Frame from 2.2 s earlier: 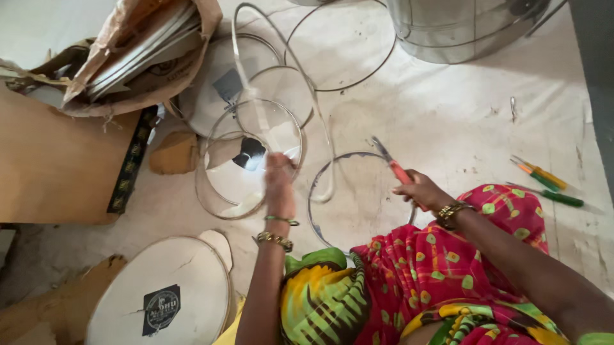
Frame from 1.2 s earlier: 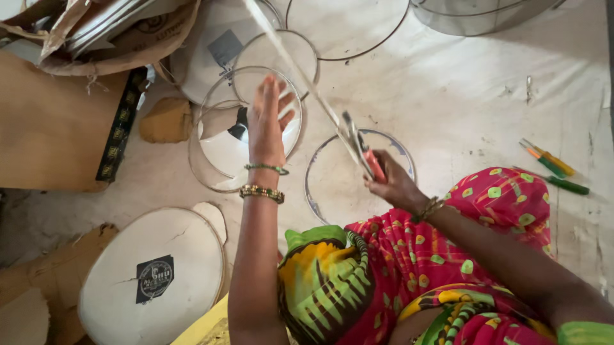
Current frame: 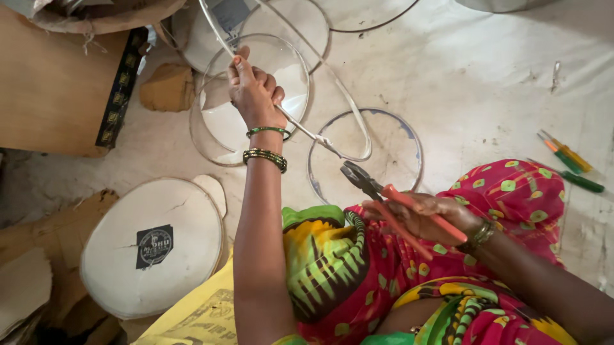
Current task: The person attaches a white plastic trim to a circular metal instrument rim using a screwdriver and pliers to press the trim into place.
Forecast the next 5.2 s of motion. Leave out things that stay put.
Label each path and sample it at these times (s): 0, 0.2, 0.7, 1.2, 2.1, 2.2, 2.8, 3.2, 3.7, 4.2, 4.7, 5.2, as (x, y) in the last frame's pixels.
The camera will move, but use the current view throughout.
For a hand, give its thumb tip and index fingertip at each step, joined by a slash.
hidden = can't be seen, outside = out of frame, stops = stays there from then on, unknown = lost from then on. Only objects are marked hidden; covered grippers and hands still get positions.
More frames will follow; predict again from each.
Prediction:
large metal rim with white plastic trim: (286, 67) (282, 68) (288, 67) (284, 62) (292, 59) (293, 58) (316, 48) (294, 47) (328, 34) (352, 101) (330, 117) (319, 111)
red-handled pliers: (389, 201) (379, 197) (374, 190) (372, 183) (374, 183) (376, 182) (408, 171) (429, 191) (585, 136) outside outside outside
green-handled screwdriver: (572, 178) (572, 178) (572, 178) (572, 178) (572, 178) (572, 178) (572, 178) (572, 178) (572, 178) (572, 178) (578, 183) (583, 144)
left hand: (240, 56)/(249, 49) (234, 59)/(245, 53) (242, 55)/(255, 46) (234, 63)/(242, 49) (253, 60)/(262, 49) (254, 60)/(261, 47) (306, 45)/(293, 42) (252, 36)/(239, 36) (307, 12)/(323, 15) (333, 79)/(292, 25) (314, 100)/(289, 97) (260, 87)/(253, 105)
right hand: (419, 210)/(376, 197) (410, 211)/(365, 195) (403, 197)/(391, 205) (396, 187)/(394, 201) (389, 191)/(385, 203) (388, 192)/(380, 202) (404, 194)/(365, 180) (415, 219)/(381, 193) (551, 157)/(568, 122) outside (556, 205)/(570, 195) (567, 171)/(570, 159)

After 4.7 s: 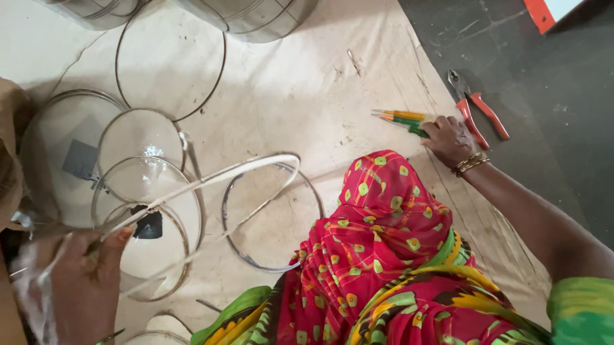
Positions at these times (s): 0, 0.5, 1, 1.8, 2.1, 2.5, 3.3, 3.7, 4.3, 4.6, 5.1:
large metal rim with white plastic trim: (163, 230) (162, 221) (152, 218) (192, 240) (208, 207) (205, 200) (202, 224) (202, 223) (199, 227) (194, 231) (195, 235)
green-handled screwdriver: (414, 129) (380, 116) (184, 211) (230, 158) (249, 117) (232, 92) (151, 203) (109, 210) (104, 205) (105, 201) (83, 221)
left hand: (128, 234)/(103, 246) (71, 253)/(82, 267) (115, 216)/(106, 206) (26, 315)/(17, 277) (36, 251)/(79, 228) (54, 226)/(62, 221) (72, 255)/(71, 246) (70, 250)/(69, 240) (73, 248)/(68, 238) (56, 266)/(70, 245) (68, 268)/(71, 257)
right hand: (423, 145)/(426, 131) (399, 128)/(396, 116) (220, 207)/(215, 199) (269, 151)/(266, 150) (282, 113)/(284, 112) (264, 90)/(267, 89) (207, 190)/(181, 179) (177, 194)/(134, 187) (158, 187)/(121, 184) (154, 190)/(133, 172) (143, 206)/(136, 189)

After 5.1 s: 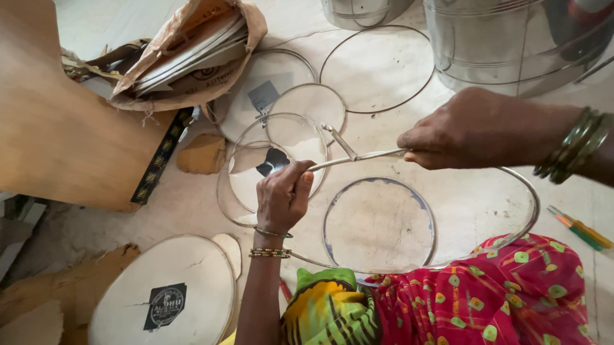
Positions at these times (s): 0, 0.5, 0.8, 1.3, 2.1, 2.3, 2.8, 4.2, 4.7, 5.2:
large metal rim with white plastic trim: (405, 211) (407, 224) (406, 230) (406, 232) (406, 234) (396, 223) (372, 199) (391, 233) (394, 246) (375, 216)
green-handled screwdriver: (398, 151) (403, 161) (384, 175) (376, 183) (365, 203) (361, 165) (344, 169) (351, 188) (349, 231) (337, 168)
left hand: (310, 170)/(311, 164) (309, 192)/(304, 189) (300, 201)/(297, 198) (298, 203)/(292, 203) (288, 206)/(288, 206) (290, 196)/(289, 193) (282, 179)/(280, 176) (289, 222)/(285, 221) (284, 237)/(282, 236) (285, 200)/(282, 199)
right hand: (415, 167)/(408, 152) (406, 175)/(403, 172) (392, 179)/(387, 185) (385, 181)/(382, 198) (371, 196)/(367, 213) (373, 159)/(360, 165) (345, 179)/(349, 170) (355, 190)/(371, 189) (347, 230)/(365, 235) (345, 170)/(359, 159)

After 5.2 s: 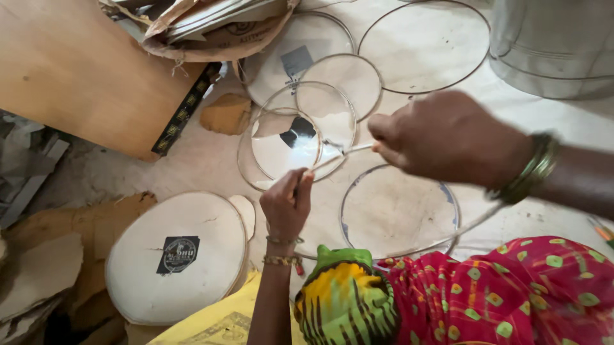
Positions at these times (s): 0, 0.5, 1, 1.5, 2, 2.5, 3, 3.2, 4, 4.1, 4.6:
large metal rim with white plastic trim: (403, 201) (400, 188) (397, 199) (409, 202) (416, 215) (420, 218) (421, 214) (412, 198) (418, 197) (419, 194) (409, 185)
green-handled screwdriver: (374, 146) (371, 157) (371, 145) (364, 159) (369, 170) (367, 177) (363, 151) (369, 144) (365, 168) (365, 166) (354, 164)
left hand: (311, 173)/(307, 171) (303, 160)/(302, 159) (302, 168)/(301, 167) (306, 182)/(302, 179) (302, 194)/(299, 188) (299, 196)/(297, 194) (306, 189)/(304, 185) (306, 176)/(306, 177) (305, 164)/(306, 168) (306, 162)/(308, 166) (300, 158)/(304, 163)
right hand: (383, 148)/(398, 139) (368, 161)/(376, 158) (386, 153)/(378, 142) (374, 168)/(377, 166) (374, 184)/(351, 172) (379, 176)/(358, 178) (373, 149)/(359, 149) (369, 160)/(364, 148) (366, 177)/(368, 164) (367, 174)/(368, 162) (354, 170)/(360, 163)

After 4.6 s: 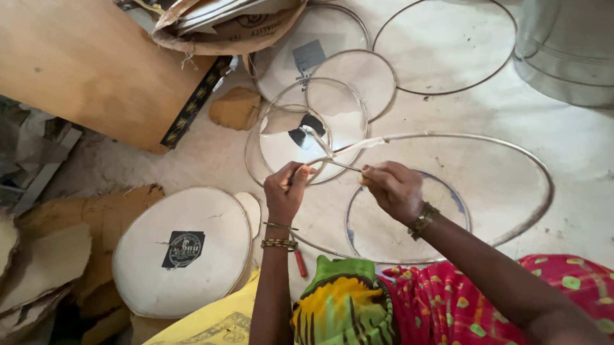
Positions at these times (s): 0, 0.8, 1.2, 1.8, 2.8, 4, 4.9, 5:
large metal rim with white plastic trim: (418, 198) (410, 122) (446, 133) (432, 149) (412, 101) (380, 127) (376, 139) (377, 139)
red-handled pliers: hidden hidden hidden outside outside (515, 285) (434, 261) (433, 260)
green-handled screwdriver: (362, 172) (426, 127) (452, 165) (436, 213) outside stops
left hand: (306, 164)/(310, 169) (363, 185)/(352, 150) (386, 220)/(358, 203) (428, 141)/(421, 146) (376, 90)/(384, 96) (353, 99)/(363, 106) (348, 121)/(358, 131) (348, 120)/(357, 130)
right hand: (361, 179)/(368, 173) (418, 129)/(417, 118) (437, 161)/(435, 153) (409, 211)/(407, 205) outside (505, 291)/(471, 263) (421, 279)/(420, 282) (423, 279)/(420, 282)

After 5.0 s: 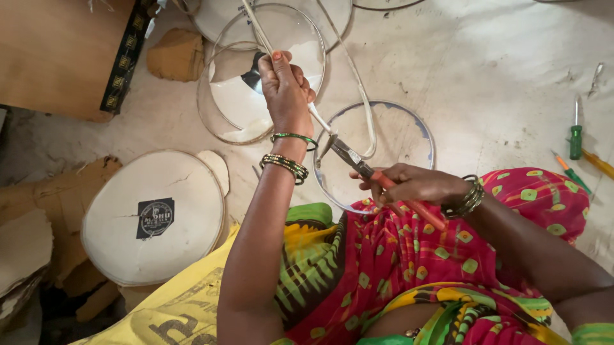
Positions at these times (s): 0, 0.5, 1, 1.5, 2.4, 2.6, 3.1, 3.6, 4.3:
large metal rim with white plastic trim: (312, 67) (312, 70) (322, 57) (290, 48) (299, 42) (300, 42) (294, 45) (316, 25) (324, 25)
red-handled pliers: (382, 178) (377, 171) (359, 179) (378, 213) (379, 182) (375, 182) (379, 174) (416, 193) (399, 138)
left hand: (276, 51)/(290, 61) (280, 50)/(295, 60) (295, 45)/(296, 54) (249, 39)/(248, 45) (271, 67)/(275, 48) (271, 69)/(275, 49) (281, 73)/(270, 63) outside/(268, 1) (316, 54)/(323, 43)
right hand: (383, 202)/(383, 205) (374, 188)/(361, 175) (350, 202)/(341, 174) (363, 234)/(355, 198) (381, 208)/(358, 181) (383, 204)/(350, 179) (362, 174)/(355, 183) (407, 214)/(391, 208) (391, 151)/(362, 140)

